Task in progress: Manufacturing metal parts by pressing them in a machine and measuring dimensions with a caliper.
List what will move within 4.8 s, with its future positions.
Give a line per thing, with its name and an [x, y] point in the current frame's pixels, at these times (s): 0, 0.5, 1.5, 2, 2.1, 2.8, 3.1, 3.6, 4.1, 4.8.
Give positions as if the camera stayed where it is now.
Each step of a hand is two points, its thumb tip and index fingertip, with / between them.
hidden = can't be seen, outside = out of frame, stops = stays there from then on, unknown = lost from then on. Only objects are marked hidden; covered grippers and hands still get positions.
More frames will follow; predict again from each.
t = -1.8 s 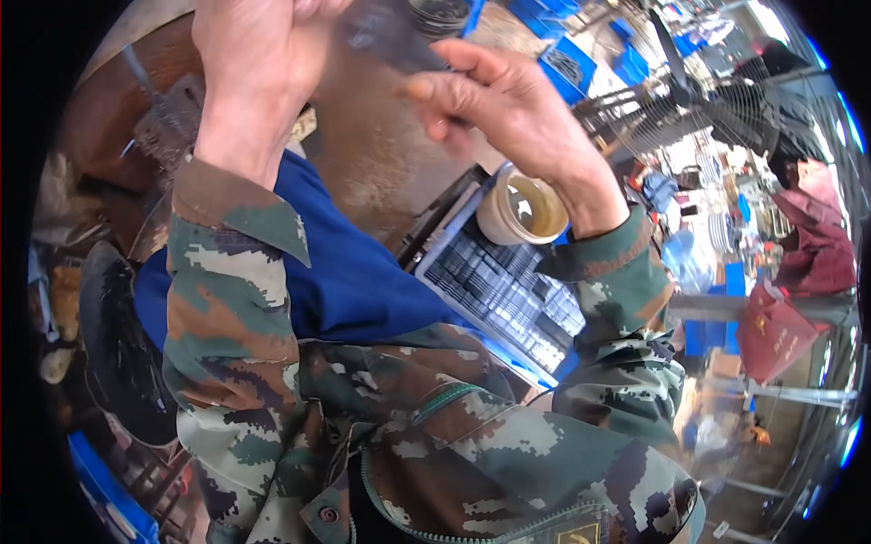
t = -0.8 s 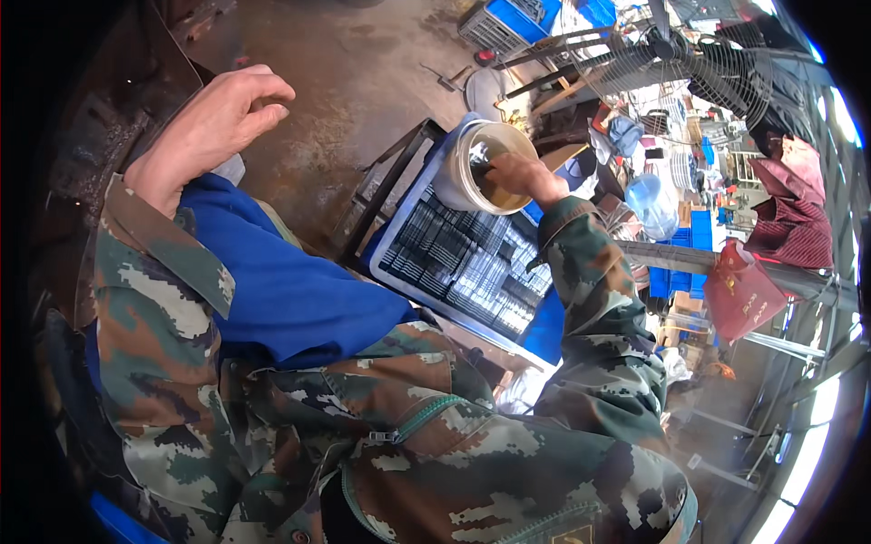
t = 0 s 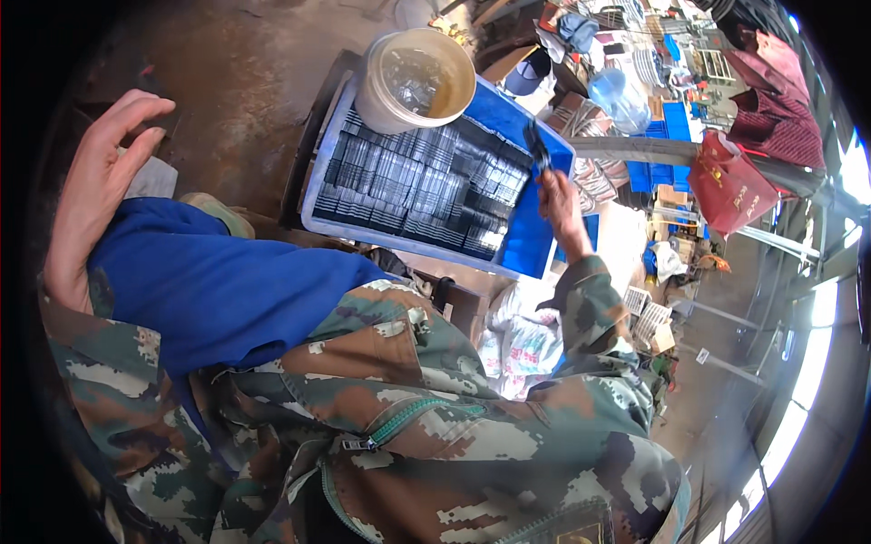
stack of dark metal blades: [538, 147] [521, 227] [516, 235] [510, 240] [519, 244] hidden hidden hidden hidden hidden
right hand: [546, 175]/[541, 185] [523, 228]/[516, 238] [514, 231]/[524, 219] [506, 227]/[514, 213] [521, 231]/[530, 222] [348, 50]/[339, 35] unknown

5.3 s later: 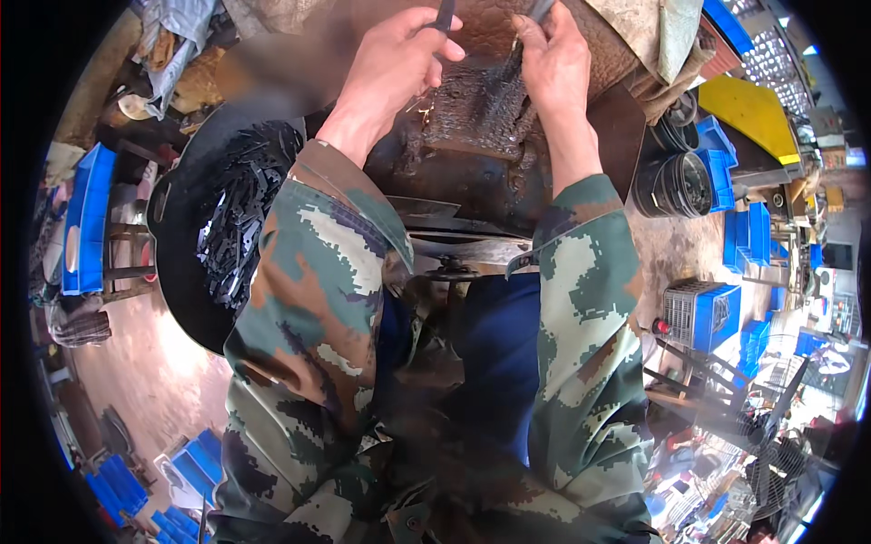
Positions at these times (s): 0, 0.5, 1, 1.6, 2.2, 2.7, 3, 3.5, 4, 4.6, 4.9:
hinged metal press plate with lever handle: [501, 90] [492, 92] [492, 92] [490, 140] [473, 201] [477, 202] [477, 202] [477, 202] [477, 202] [484, 196] [470, 142]
dark flat metal blade: [445, 15] [405, 20] [412, 19] [459, 37] [454, 129] [516, 87] [495, 80] [467, 140] [469, 145] [469, 145] hidden
thin angled shiny metal part: hidden hidden hidden hidden hidden [524, 106] [527, 117] [544, 142] [579, 178] hidden hidden
left hand: [442, 29]/[458, 24] [428, 26]/[441, 33] [437, 29]/[442, 34] [455, 57]/[449, 65] [435, 130]/[426, 134] [498, 104]/[501, 117] [476, 96]/[480, 107] [434, 137]/[449, 134] [444, 116]/[432, 119] [435, 88]/[415, 101] [379, 48]/[384, 43]
right hand: [527, 19]/[537, 0] [529, 20]/[538, 5] [526, 20]/[540, 2] [509, 139]/[521, 118] [503, 255]/[485, 242] [537, 118]/[532, 101] [549, 118]/[540, 103] [566, 134]/[552, 126] [557, 171]/[543, 165] [504, 276]/[482, 248] [481, 140]/[494, 121]

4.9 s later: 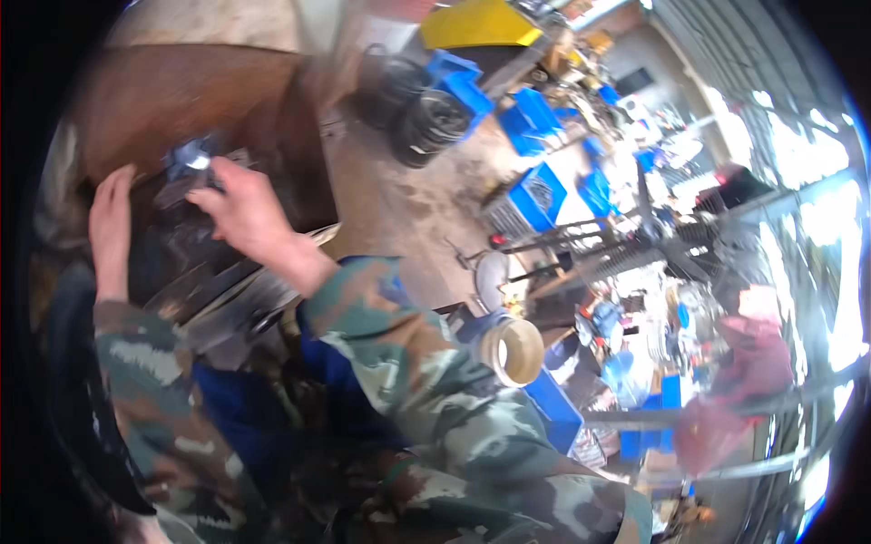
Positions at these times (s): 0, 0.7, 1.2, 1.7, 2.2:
hinged metal press plate with lever handle: [191, 207] [187, 167] [172, 173] [211, 156] [226, 142]
thin angled shiny metal part: hidden hidden hidden [233, 77] [254, 62]
right hand: [188, 200]/[193, 179] [185, 110]/[194, 105] [185, 105]/[193, 100] [204, 89]/[213, 81] [220, 79]/[230, 67]

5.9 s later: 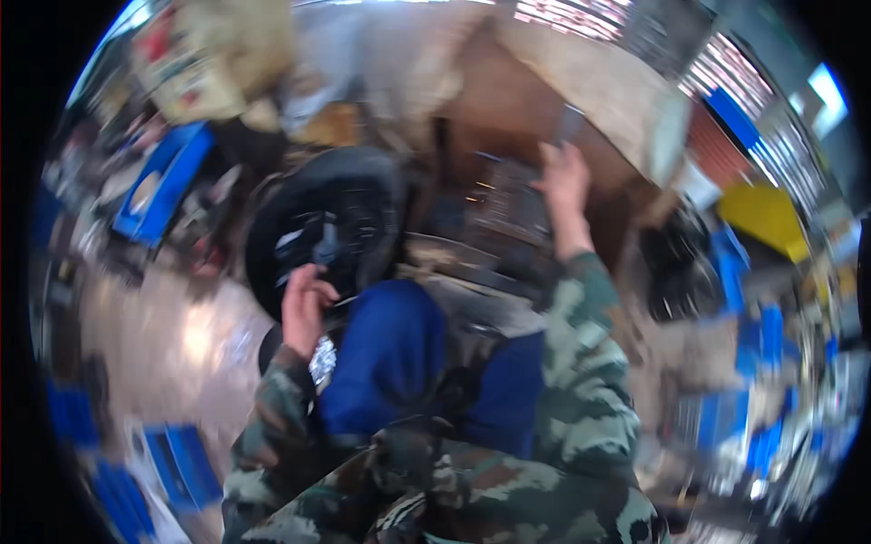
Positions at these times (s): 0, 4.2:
hinged metal press plate with lever handle: [520, 193] [560, 216]
left hand: [324, 284]/[330, 270] [522, 188]/[534, 194]
right hand: [549, 154]/[558, 144] [586, 195]/[592, 182]

